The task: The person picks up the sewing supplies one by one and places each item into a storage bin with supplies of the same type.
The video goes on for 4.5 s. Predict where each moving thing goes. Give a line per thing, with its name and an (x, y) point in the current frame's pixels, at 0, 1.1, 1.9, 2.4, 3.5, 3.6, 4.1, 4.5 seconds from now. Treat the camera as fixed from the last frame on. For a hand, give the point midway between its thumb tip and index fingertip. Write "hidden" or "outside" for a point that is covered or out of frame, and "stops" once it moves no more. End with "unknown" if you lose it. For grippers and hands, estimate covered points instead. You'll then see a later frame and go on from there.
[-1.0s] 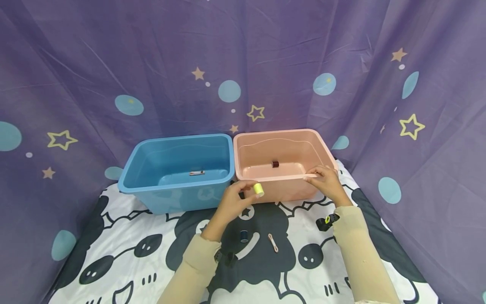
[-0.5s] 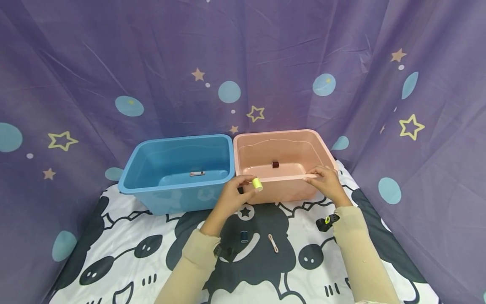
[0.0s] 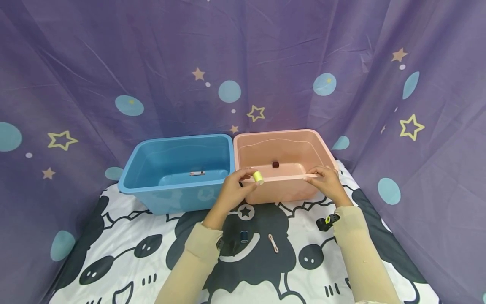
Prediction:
yellow thread spool: (258, 177) (257, 168) (256, 165) (255, 163) hidden hidden hidden hidden
left hand: (251, 177) (252, 168) (251, 165) (250, 163) (250, 162) (250, 162) (248, 169) (247, 175)

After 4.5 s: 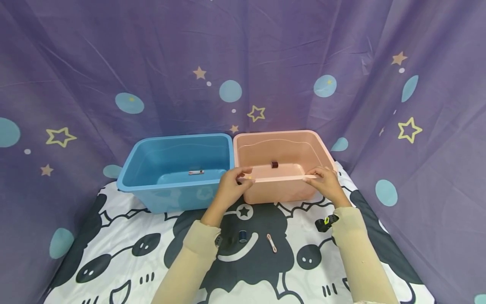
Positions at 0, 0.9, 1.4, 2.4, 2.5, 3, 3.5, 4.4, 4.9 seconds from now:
left hand: (247, 175) (241, 190) (239, 197) (238, 205) (239, 206) (239, 212) (239, 220) (239, 228) (239, 230)

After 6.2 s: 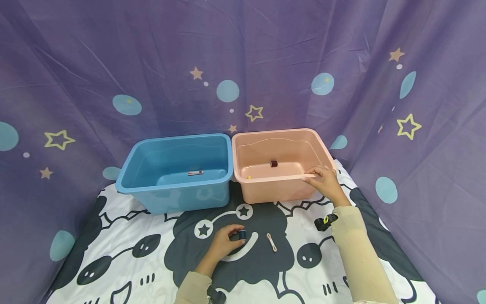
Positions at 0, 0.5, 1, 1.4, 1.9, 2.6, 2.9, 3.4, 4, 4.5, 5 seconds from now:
dark blue thread spool: (242, 235) (242, 235) (242, 234) (242, 234) (243, 233) (245, 226) (245, 223) (249, 219) (252, 214) (254, 209) (256, 201)
left hand: (239, 234) (238, 235) (238, 235) (238, 235) (239, 233) (241, 226) (242, 223) (245, 218) (248, 213) (251, 209) (252, 201)

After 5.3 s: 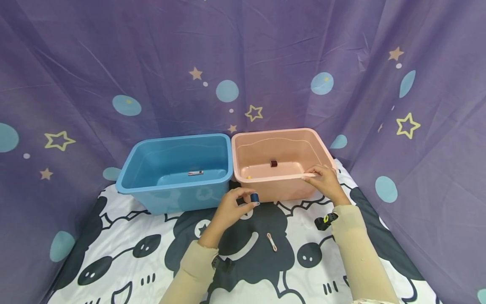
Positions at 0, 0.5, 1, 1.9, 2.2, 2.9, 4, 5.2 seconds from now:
dark blue thread spool: (254, 198) (254, 190) (253, 179) (250, 172) (251, 170) (252, 166) (254, 164) (253, 161)
left hand: (250, 198) (249, 190) (248, 179) (247, 172) (248, 170) (249, 165) (250, 163) (251, 159)

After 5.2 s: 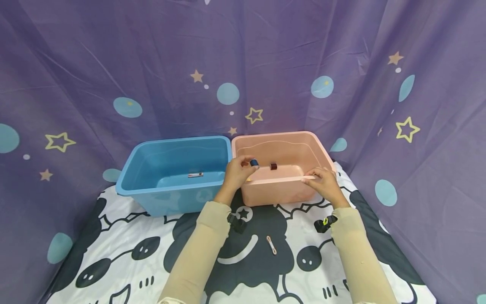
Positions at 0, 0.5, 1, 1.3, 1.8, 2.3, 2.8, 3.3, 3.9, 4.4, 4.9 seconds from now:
left hand: (251, 162) (252, 159) (250, 159) (250, 157) (251, 157) (251, 157) (251, 158) (246, 159) (235, 163) (225, 164) (218, 167)

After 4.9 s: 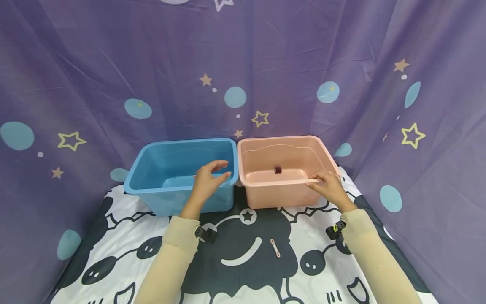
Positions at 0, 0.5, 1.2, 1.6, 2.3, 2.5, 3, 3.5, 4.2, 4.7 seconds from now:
left hand: (224, 168) (219, 170) (213, 172) (208, 172) (199, 175) (197, 175) (191, 178) (187, 182) (188, 185) (189, 187)
right hand: (303, 182) (303, 182) (306, 183) (305, 193) (286, 215) (281, 221) (276, 230) (272, 235) (267, 244) (266, 247)

